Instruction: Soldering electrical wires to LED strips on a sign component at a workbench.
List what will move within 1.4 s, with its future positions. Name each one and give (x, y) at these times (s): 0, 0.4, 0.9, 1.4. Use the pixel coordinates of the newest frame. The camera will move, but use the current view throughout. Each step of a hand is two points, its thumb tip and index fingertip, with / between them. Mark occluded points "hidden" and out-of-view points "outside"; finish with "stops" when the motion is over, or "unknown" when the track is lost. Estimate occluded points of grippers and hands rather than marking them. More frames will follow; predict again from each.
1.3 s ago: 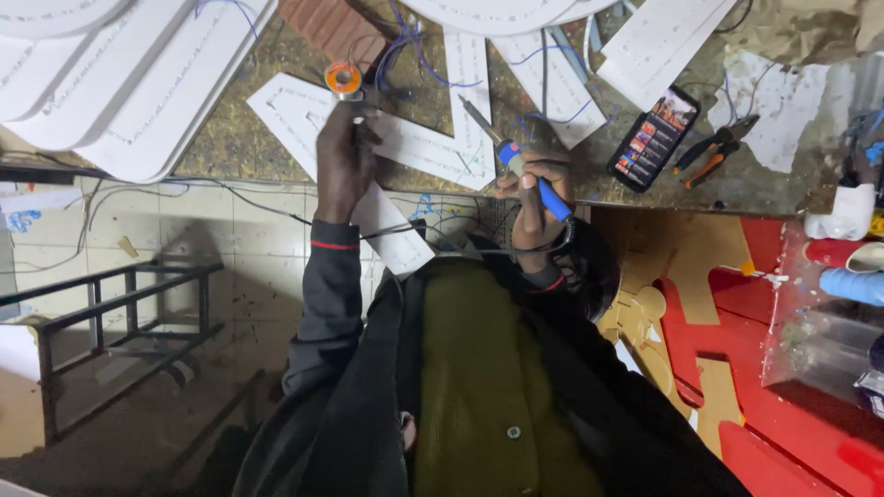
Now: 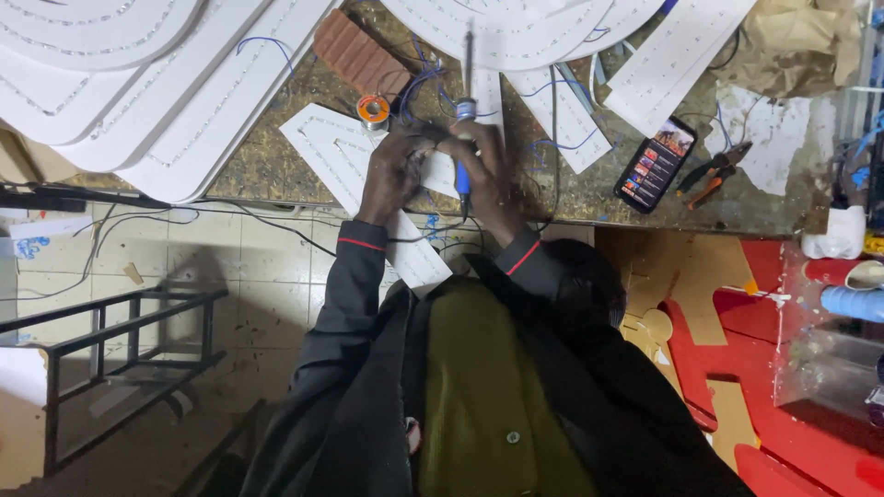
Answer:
blue-handled soldering iron: (466, 115) (444, 115) (476, 108) (506, 119)
left hand: (427, 146)/(434, 140) (424, 144)/(428, 142) (424, 145)/(428, 141) (396, 161)/(409, 147)
right hand: (447, 157)/(434, 145) (435, 152)/(422, 146) (463, 145)/(450, 144) (486, 158)/(472, 141)

